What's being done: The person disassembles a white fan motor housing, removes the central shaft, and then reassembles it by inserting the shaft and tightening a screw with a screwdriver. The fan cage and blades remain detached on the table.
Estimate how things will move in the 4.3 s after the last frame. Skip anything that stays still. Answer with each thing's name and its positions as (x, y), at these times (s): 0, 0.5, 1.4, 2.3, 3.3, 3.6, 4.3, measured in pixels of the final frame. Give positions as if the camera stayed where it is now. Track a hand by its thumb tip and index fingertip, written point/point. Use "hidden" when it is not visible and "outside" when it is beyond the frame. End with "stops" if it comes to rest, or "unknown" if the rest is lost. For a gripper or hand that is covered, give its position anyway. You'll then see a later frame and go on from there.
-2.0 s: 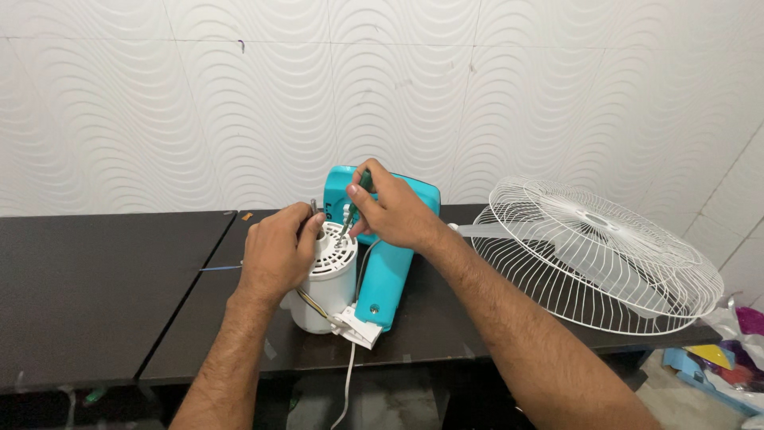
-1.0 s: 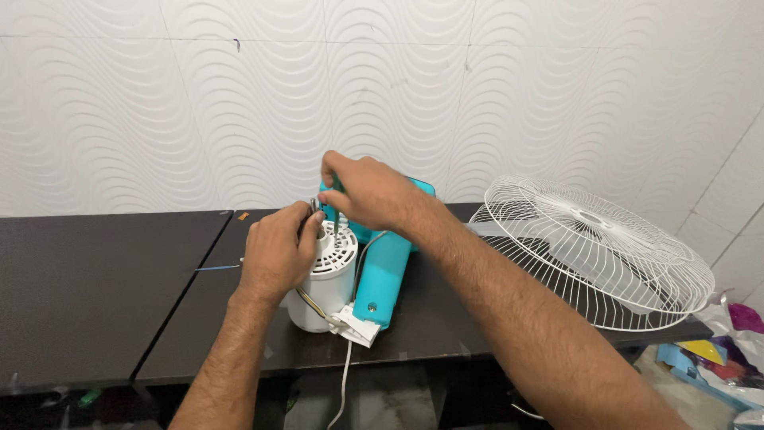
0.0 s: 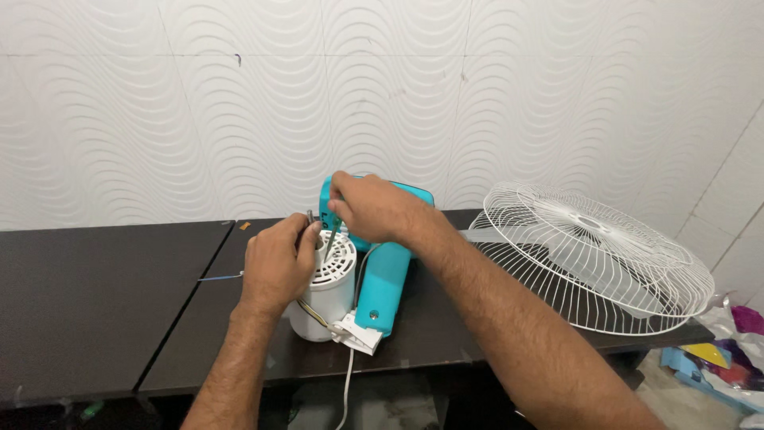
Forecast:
green-handled screwdriver: (335, 223) (348, 204) (352, 206) (329, 211) (330, 204) (335, 212) (328, 200)
right hand: (332, 203)/(336, 192) (339, 194)/(339, 188) (355, 199)/(349, 185) (317, 205)/(326, 182) (317, 204)/(325, 181) (332, 208)/(329, 189) (322, 198)/(330, 179)

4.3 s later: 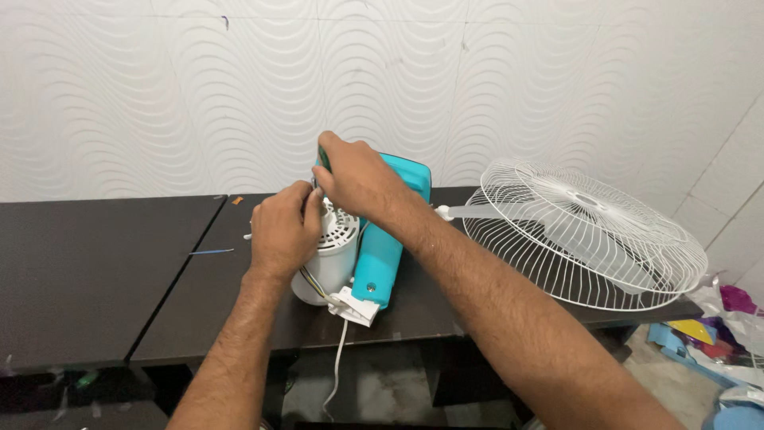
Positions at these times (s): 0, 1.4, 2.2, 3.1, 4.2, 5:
green-handled screwdriver: (327, 174) (337, 188) (334, 182) (337, 187) (337, 190) (345, 189)
right hand: (321, 172)/(329, 152) (333, 172)/(325, 169) (320, 167)/(326, 160) (326, 175)/(322, 158) (327, 178)/(331, 177) (335, 178)/(345, 177)

